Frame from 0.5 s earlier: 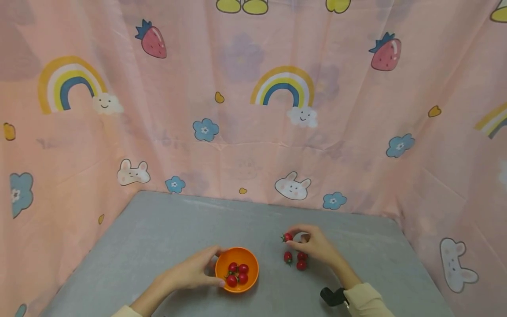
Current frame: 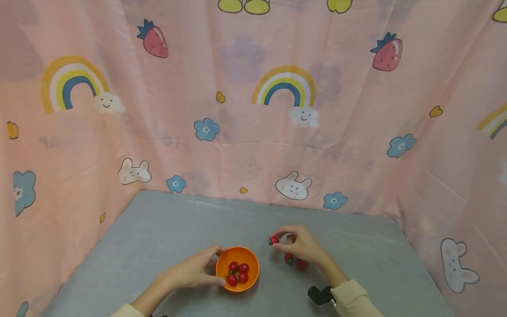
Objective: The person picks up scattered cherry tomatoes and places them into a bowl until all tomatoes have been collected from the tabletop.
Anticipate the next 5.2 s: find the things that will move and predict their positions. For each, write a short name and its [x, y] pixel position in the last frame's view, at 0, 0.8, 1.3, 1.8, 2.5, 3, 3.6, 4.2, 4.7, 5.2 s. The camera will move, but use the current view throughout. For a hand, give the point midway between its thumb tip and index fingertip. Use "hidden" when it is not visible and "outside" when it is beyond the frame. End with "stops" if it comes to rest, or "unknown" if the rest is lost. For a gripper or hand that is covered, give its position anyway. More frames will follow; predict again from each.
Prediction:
red cherry tomato: [274, 240] [258, 249] [251, 273] stops
right hand: [279, 241] [262, 250] [262, 251] [289, 247] [314, 251] [308, 242] [305, 242] [308, 240] [309, 240] [303, 239]

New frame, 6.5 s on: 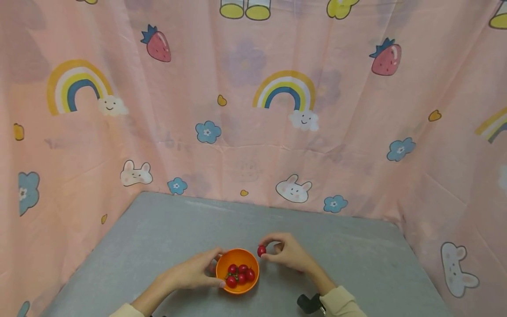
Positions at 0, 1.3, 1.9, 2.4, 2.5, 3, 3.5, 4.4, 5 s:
red cherry tomato: [261, 251] [240, 260] stops
red cherry tomato: [302, 268] [302, 268] [302, 268] [302, 268] [302, 268] [302, 267] [303, 270] [311, 259] [301, 251]
right hand: [267, 250] [290, 248] [311, 257] [311, 264] [310, 265] [307, 266] [307, 269] [314, 258] [305, 250]

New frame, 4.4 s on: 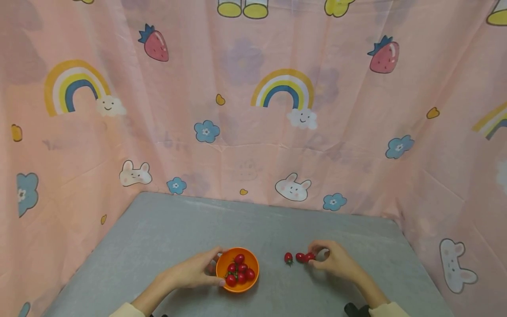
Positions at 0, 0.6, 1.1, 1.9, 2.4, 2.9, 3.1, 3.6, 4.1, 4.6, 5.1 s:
red cherry tomato: [311, 257] [300, 249] [283, 245] [258, 250] [249, 262] stops
red cherry tomato: [300, 257] [300, 257] [300, 257] [300, 257] [300, 257] [300, 257] [300, 257] [300, 257] [301, 257] [302, 253] [303, 245]
right hand: [314, 256] [304, 249] [289, 245] [264, 249] [257, 253] [281, 247] [295, 246] [307, 252] [305, 255] [306, 253] [308, 245]

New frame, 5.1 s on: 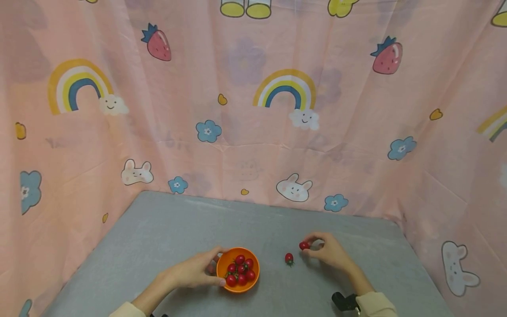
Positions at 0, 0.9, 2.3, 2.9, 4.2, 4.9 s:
red cherry tomato: [304, 246] [286, 242] [252, 251] [245, 255] stops
right hand: [309, 246] [291, 243] [257, 252] [266, 247] [294, 257] [298, 252]

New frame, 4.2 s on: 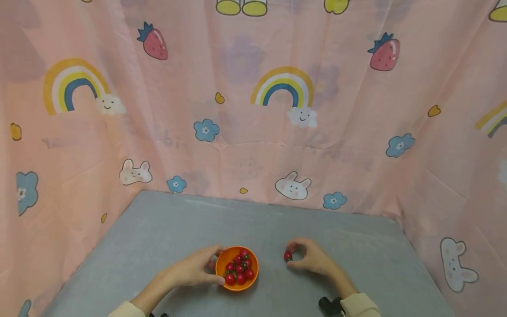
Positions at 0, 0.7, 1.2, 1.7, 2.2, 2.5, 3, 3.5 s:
red cherry tomato: [288, 255] [292, 250] [287, 251] [275, 247] [263, 250] [259, 255] [250, 260] [245, 268]
right hand: [293, 255] [296, 250] [291, 251] [280, 247] [267, 250] [264, 254] [254, 260] [250, 266]

